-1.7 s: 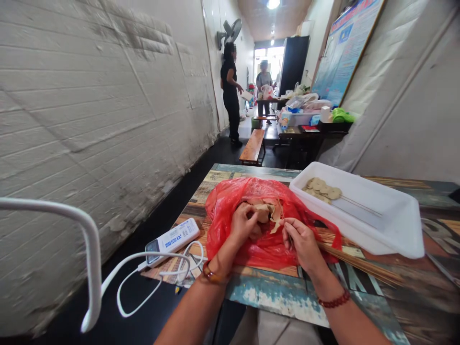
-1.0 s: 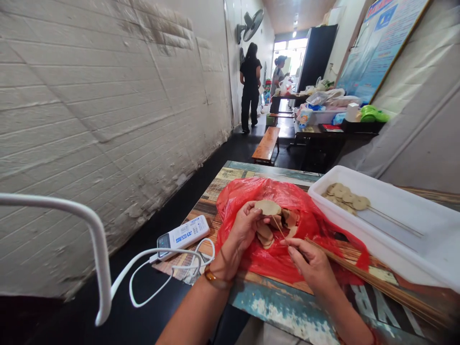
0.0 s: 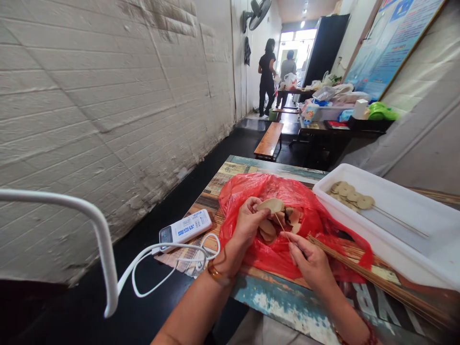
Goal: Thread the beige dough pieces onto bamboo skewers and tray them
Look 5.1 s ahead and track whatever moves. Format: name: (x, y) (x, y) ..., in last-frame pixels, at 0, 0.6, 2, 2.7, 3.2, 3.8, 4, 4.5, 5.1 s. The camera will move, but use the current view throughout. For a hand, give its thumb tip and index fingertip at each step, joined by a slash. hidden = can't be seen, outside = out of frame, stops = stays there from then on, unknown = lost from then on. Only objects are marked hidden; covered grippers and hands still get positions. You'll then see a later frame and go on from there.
left hand: (271, 210)/(261, 207) (272, 210)/(263, 208) (273, 210)/(266, 203) (270, 207)/(267, 204) (272, 208)/(268, 206) (272, 209)/(268, 204) (272, 208)/(274, 208) (274, 213)/(271, 219) (275, 212)/(275, 216)

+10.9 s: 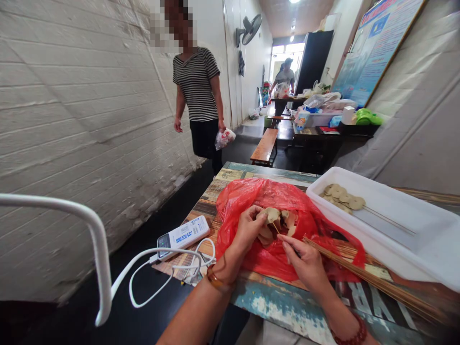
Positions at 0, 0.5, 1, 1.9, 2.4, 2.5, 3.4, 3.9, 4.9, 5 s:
thin bamboo skewer: (278, 232) (278, 231) (278, 231) (277, 235) (279, 235) (279, 235) (287, 231) (302, 226) (292, 231) (289, 234)
beige oval dough slice: (272, 215) (273, 215) (272, 215) (269, 214) (271, 215) (272, 217) (281, 215) (296, 208) (282, 214) (279, 217)
right hand: (284, 243)/(278, 237) (284, 242)/(277, 236) (284, 241)/(277, 239) (281, 244)/(277, 244) (283, 244)/(277, 245) (282, 243)/(277, 245) (290, 238)/(285, 239) (303, 232)/(298, 233) (295, 238)/(288, 239) (292, 242)/(286, 243)

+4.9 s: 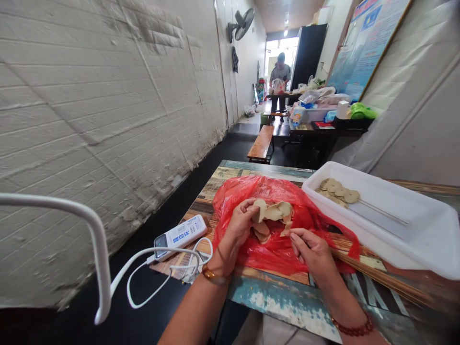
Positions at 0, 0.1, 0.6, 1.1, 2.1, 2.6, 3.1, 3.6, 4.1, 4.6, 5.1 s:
thin bamboo skewer: (287, 227) (285, 230) (274, 239) (276, 235) stops
beige oval dough slice: (278, 211) (275, 214) (264, 225) (266, 223) (269, 221) (269, 221) stops
left hand: (261, 206)/(260, 202) (260, 206)/(260, 202) (255, 207)/(255, 201) (256, 209)/(256, 200) (259, 212)/(259, 201) (260, 213)/(263, 201) (261, 211)/(261, 200) (260, 212)/(261, 202) (263, 213)/(263, 202) (261, 213)/(262, 199) (264, 216)/(263, 198)
right hand: (291, 234)/(285, 235) (288, 237)/(283, 239) (279, 246)/(275, 247) (281, 244)/(278, 244) (281, 243)/(277, 244) (283, 242)/(278, 244) (283, 243)/(278, 243) (283, 243)/(279, 241) (283, 243)/(277, 241) (281, 242)/(277, 244) (280, 240)/(277, 245)

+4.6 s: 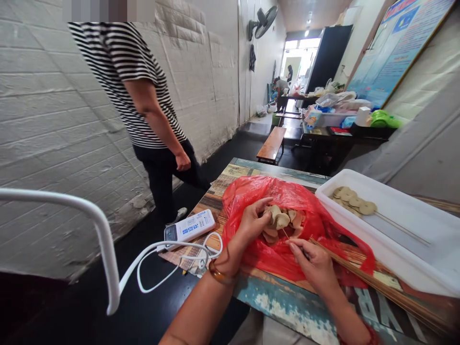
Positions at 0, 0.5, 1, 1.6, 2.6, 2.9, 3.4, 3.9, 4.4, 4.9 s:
left hand: (273, 213)/(274, 199) (276, 217)/(275, 199) (279, 215)/(280, 219) (277, 211)/(280, 216) (278, 214)/(276, 212) (276, 211)/(275, 211) (280, 210)/(278, 208) (274, 206)/(278, 212) stops
right hand: (291, 245)/(286, 247) (291, 243)/(286, 248) (295, 240)/(290, 246) (294, 241)/(288, 246) (293, 239)/(288, 244) (292, 240)/(287, 245) (289, 236)/(282, 242) (287, 241)/(281, 244) (286, 245)/(283, 252) (285, 246)/(284, 255)

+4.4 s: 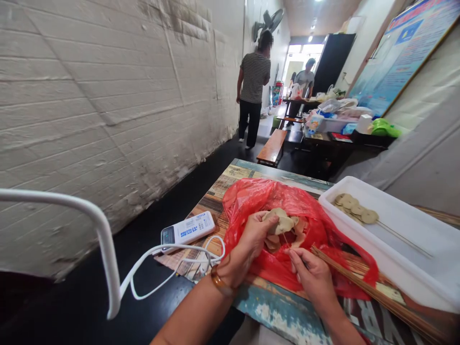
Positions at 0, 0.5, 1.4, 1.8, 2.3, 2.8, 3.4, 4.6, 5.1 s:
thin bamboo skewer: (287, 242) (287, 245) (289, 247) (289, 245) (294, 242) (288, 242) (286, 244) hidden (318, 241)
beige oval dough slice: (283, 224) (281, 227) (285, 232) (285, 231) (286, 228) (287, 226) (285, 229) hidden (315, 227)
beige oval dough slice: (276, 215) (276, 217) (283, 221) (282, 220) (284, 216) (281, 216) (282, 220) hidden (312, 215)
left hand: (280, 216)/(282, 220) (274, 213)/(281, 219) (282, 219)/(282, 227) (282, 219)/(283, 224) (278, 212)/(289, 218) (286, 219)/(289, 222) (287, 220)/(289, 224) (273, 211)/(274, 209) unknown
right hand: (290, 252)/(285, 259) (288, 253)/(286, 263) (290, 254)/(291, 267) (290, 251)/(286, 257) (296, 248)/(289, 251) (290, 248)/(283, 248) (289, 250)/(284, 257) unknown

